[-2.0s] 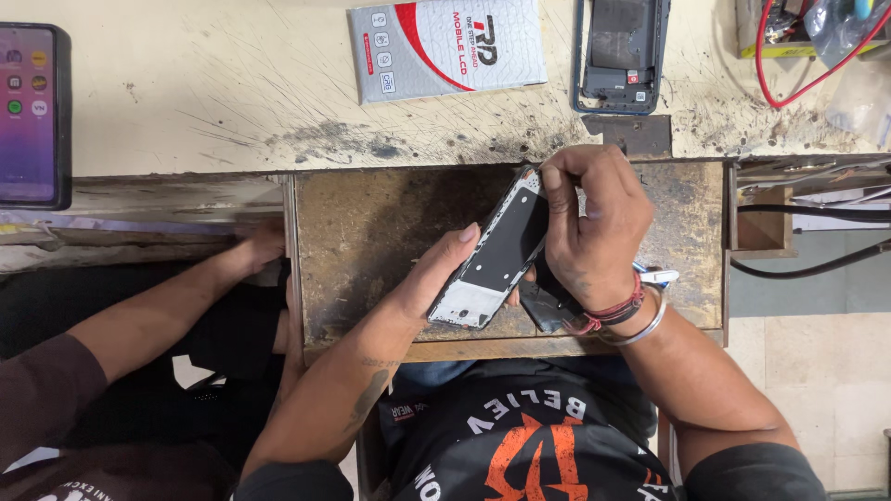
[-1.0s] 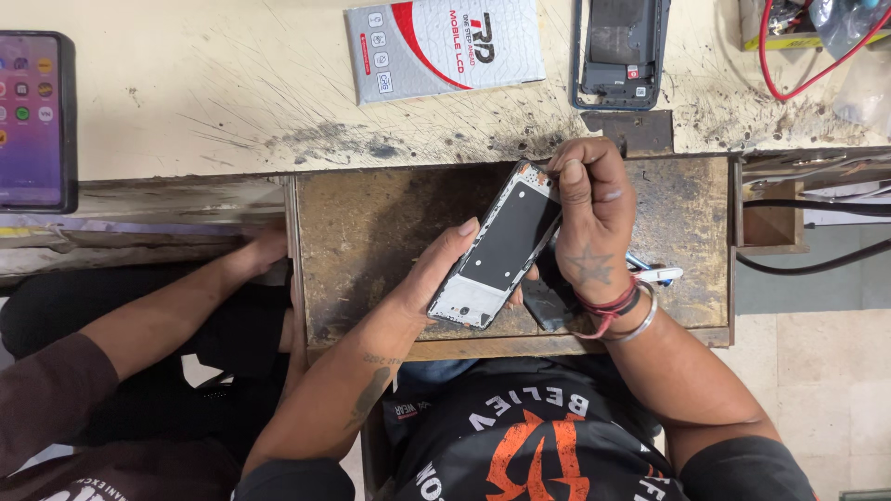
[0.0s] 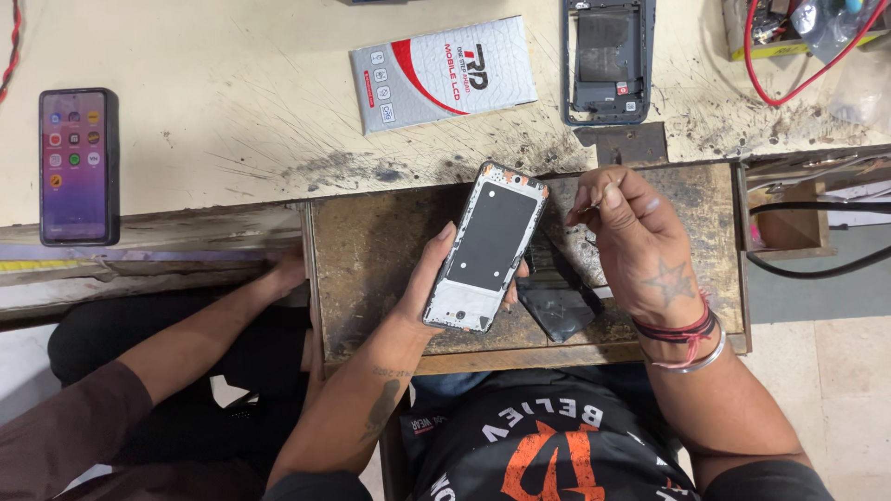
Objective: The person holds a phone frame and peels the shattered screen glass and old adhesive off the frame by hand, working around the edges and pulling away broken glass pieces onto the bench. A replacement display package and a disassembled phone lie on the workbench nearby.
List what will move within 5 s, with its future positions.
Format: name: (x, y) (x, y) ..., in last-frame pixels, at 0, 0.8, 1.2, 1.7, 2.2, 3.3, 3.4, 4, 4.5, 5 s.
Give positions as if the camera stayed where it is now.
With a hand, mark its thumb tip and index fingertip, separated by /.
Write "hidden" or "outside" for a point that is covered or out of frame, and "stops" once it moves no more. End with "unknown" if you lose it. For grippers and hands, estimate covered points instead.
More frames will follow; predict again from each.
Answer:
silver phone frame with black center panel: (486, 248) (469, 238) (467, 247) (467, 254) (468, 256) (483, 259) (485, 259) (488, 258) (495, 259) (504, 269)
thin strip of old adhesive: (583, 210) (647, 223) (657, 240) hidden hidden hidden hidden hidden hidden hidden
left hand: (444, 221)/(515, 231) (422, 218)/(498, 221) (415, 224)/(499, 224) (415, 229)/(500, 232) (415, 234)/(499, 233) (442, 240)/(518, 246) (443, 241)/(518, 249) (450, 235)/(516, 243) (457, 239)/(527, 249) (464, 248)/(531, 254)
right hand: (611, 190)/(590, 196) (675, 217)/(653, 227) (689, 227)/(671, 233) (679, 211)/(670, 205) (678, 209)/(684, 196) (545, 217)/(553, 185) (538, 211)/(547, 185) (545, 190)/(544, 188) (565, 189)/(572, 192) (585, 196)/(567, 205)

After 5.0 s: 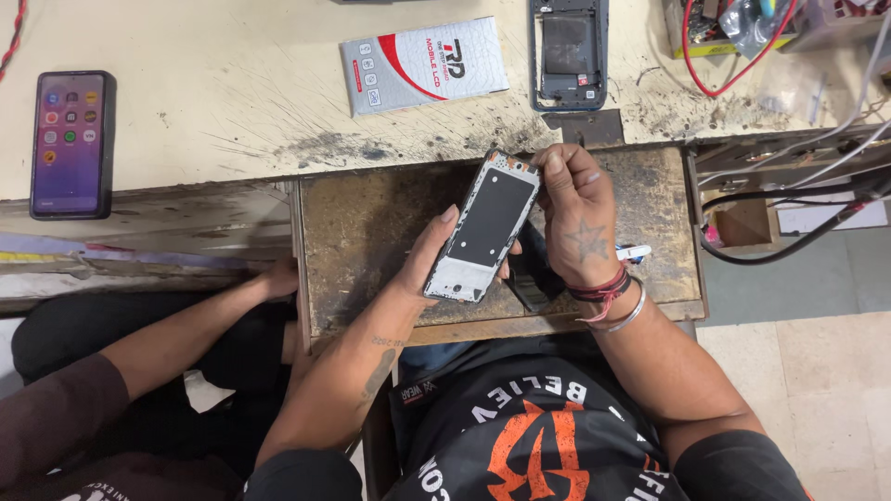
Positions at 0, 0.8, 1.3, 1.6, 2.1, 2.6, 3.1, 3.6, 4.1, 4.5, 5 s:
silver phone frame with black center panel: (483, 228) (457, 218) (460, 218) (476, 208) (496, 207) (510, 201) (498, 207) (458, 203) (470, 206) (475, 206) (502, 206)
left hand: (447, 207)/(508, 217) (411, 197)/(486, 204) (414, 199)/(488, 201) (429, 206)/(490, 199) (448, 207)/(487, 212) (476, 200)/(470, 184) (471, 206)/(468, 200) (457, 218)/(446, 217) (463, 220)/(456, 223) (468, 219)/(461, 222) (477, 233)/(469, 233)
right hand: (552, 153)/(537, 164) (563, 187)/(560, 184) (552, 198)/(552, 189) (522, 220)/(518, 200) (525, 221)/(523, 206) (537, 216)/(541, 212) (523, 228)/(529, 215) (481, 247)/(481, 223) (502, 241)/(501, 219) (515, 225)/(502, 197) (538, 201)/(532, 182)

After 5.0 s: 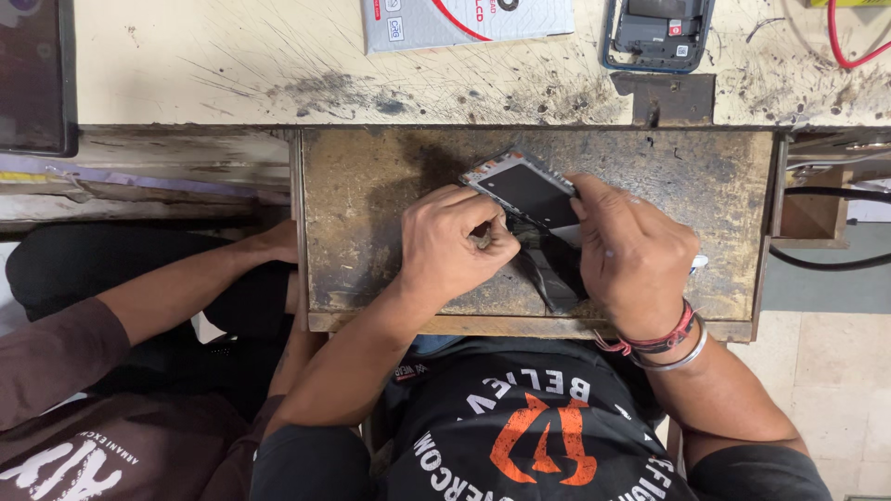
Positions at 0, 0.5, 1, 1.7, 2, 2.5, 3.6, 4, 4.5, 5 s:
silver phone frame with black center panel: (535, 200) (551, 194) (572, 175) (582, 169) (582, 170) (573, 173) (515, 199) (508, 212) (506, 215) (534, 209)
left hand: (499, 224)/(489, 224) (505, 228)/(497, 229) (510, 240)/(502, 249) (497, 193)/(504, 180) (470, 206)/(480, 211) (498, 183)/(496, 185) (468, 174)/(466, 169) (465, 183)/(468, 179) (470, 189)/(459, 192) (474, 194)/(471, 199)
right hand: (581, 198)/(578, 177) (599, 186)/(602, 175) (615, 172)/(623, 158) (625, 167)/(628, 156) (626, 168)/(622, 154) (614, 174)/(612, 159) (562, 225)/(562, 207) (549, 243)/(538, 218) (552, 249)/(537, 222) (583, 209)/(579, 192)

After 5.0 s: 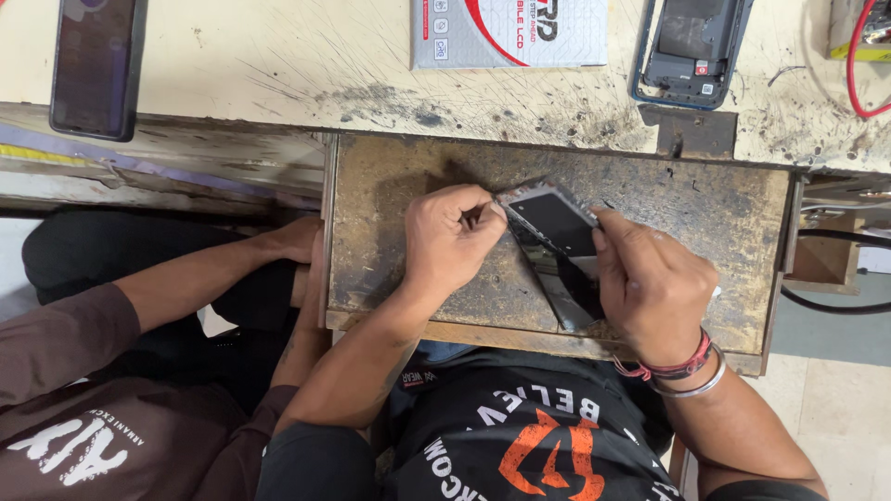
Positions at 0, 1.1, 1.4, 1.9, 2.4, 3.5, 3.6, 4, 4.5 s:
silver phone frame with black center panel: (554, 225) (574, 222) (582, 221) (567, 220) (548, 208) (517, 192) (511, 193) (495, 185) (493, 183)
left hand: (497, 208)/(493, 212) (497, 210)/(506, 207) (507, 206)/(515, 194) (551, 236)/(555, 231) (528, 212)/(539, 219) (484, 222)/(528, 196) (462, 227)/(540, 185) (430, 208)/(545, 196) (436, 205)/(544, 194)
right hand: (602, 229)/(600, 212) (615, 218)/(618, 209) (623, 218)/(622, 207) (605, 217)/(595, 198) (799, 233)/outside (594, 266)/(581, 254) (588, 270)/(575, 257) (568, 267)/(555, 248) (552, 278)/(544, 266)

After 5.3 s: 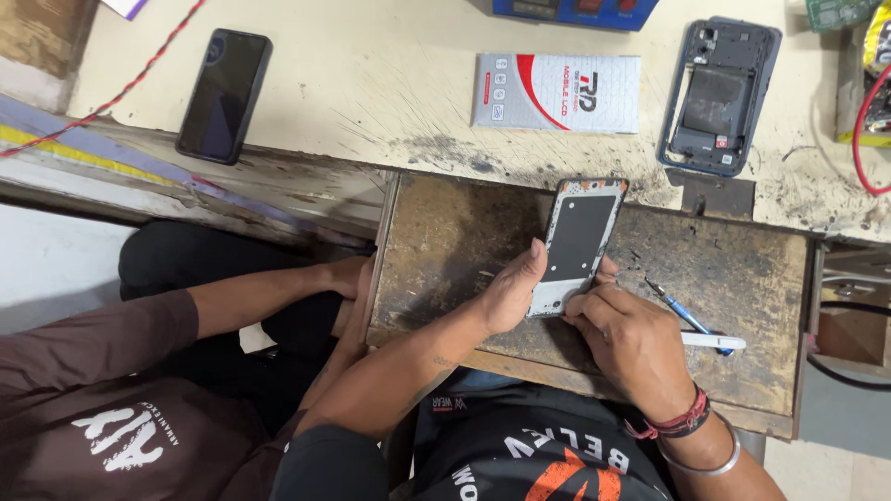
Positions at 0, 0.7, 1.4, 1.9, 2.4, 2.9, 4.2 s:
silver phone frame with black center panel: (575, 246) (575, 250) (576, 248) (580, 252) (585, 256) (555, 233) (593, 215)
left hand: (534, 242)/(603, 254) (531, 240)/(599, 260) (523, 245)/(598, 271) (522, 250)/(596, 275) (528, 258)/(599, 280) (504, 238)/(581, 251) (534, 211)/(632, 236)
right hand: (574, 320)/(575, 314) (576, 325)/(573, 318) (585, 341)/(589, 334) (592, 348)/(600, 341) (597, 358)/(611, 353) (639, 365)/(649, 362) (698, 302)/(697, 288)

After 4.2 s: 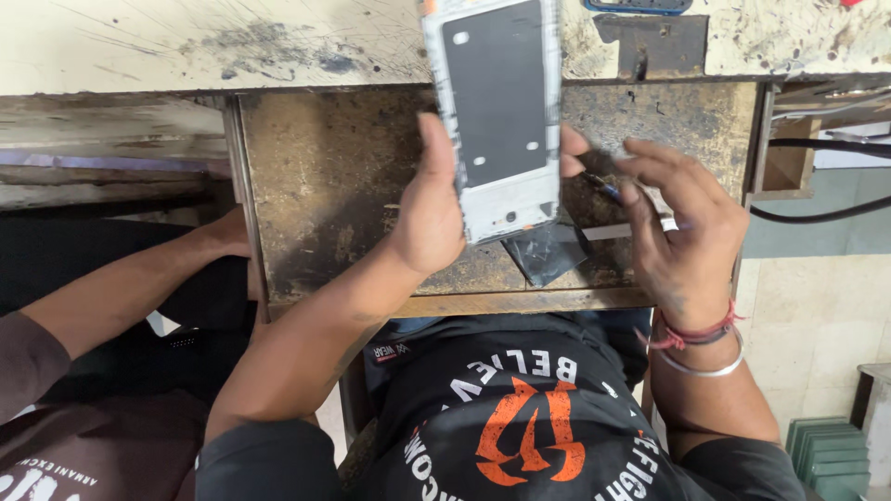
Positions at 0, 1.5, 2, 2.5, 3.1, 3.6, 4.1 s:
silver phone frame with black center panel: (498, 109) (551, 110) (561, 98) (539, 124) (549, 116) (565, 104) (572, 104)
left hand: (415, 120)/(553, 126) (507, 162)/(486, 188) (503, 168)/(490, 187) (503, 175)/(489, 184) (503, 195)/(491, 191) (503, 198)/(496, 193) (504, 201)/(497, 196)
right hand: (637, 189)/(635, 173) (554, 192)/(573, 172) (565, 182)/(578, 178) (566, 179)/(578, 163) (570, 175)/(579, 164) (573, 170)/(575, 169) (573, 168)/(574, 170)

